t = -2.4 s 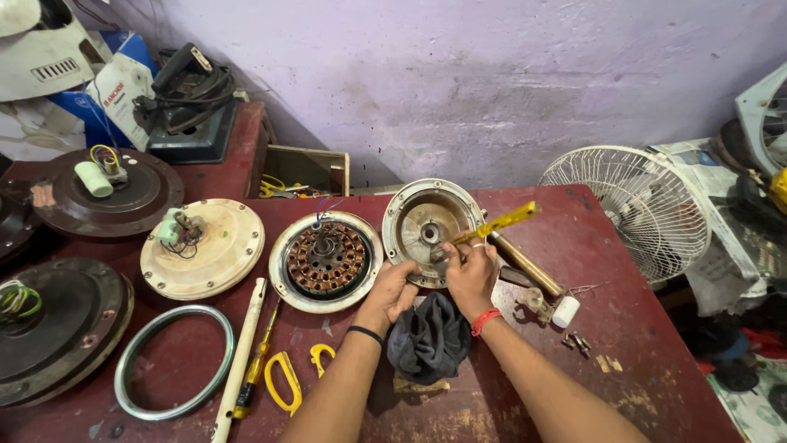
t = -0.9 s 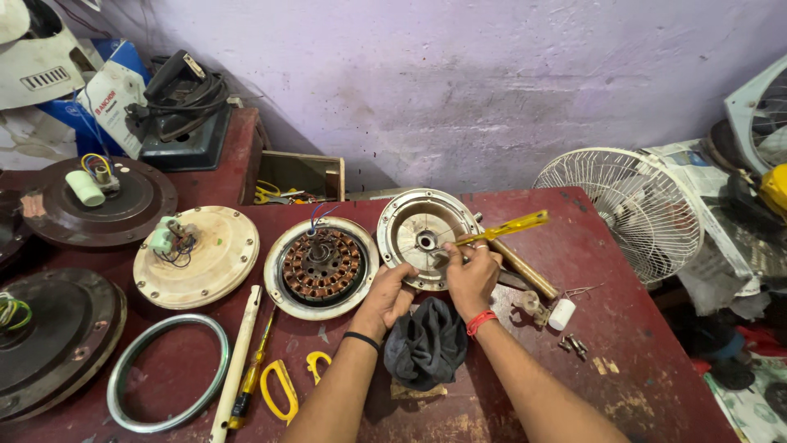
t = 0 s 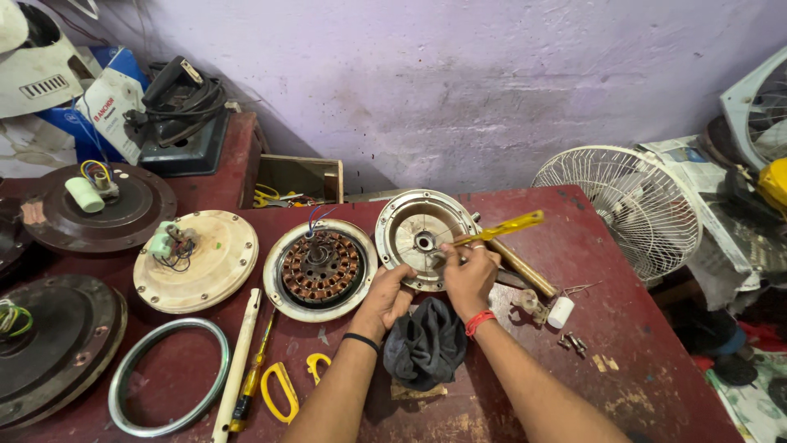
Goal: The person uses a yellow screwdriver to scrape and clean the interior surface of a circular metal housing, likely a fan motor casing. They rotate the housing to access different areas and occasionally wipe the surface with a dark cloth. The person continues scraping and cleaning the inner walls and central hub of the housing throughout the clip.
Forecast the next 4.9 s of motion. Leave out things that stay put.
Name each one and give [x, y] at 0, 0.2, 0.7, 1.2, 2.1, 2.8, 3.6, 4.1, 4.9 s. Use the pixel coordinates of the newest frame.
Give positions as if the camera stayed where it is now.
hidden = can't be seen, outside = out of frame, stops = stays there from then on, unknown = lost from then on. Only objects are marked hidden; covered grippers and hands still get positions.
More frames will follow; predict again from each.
yellow-handled screwdriver: [487, 234] [484, 234] [487, 230] [480, 236] [483, 233] [466, 219] [466, 218] [474, 218] [472, 227]

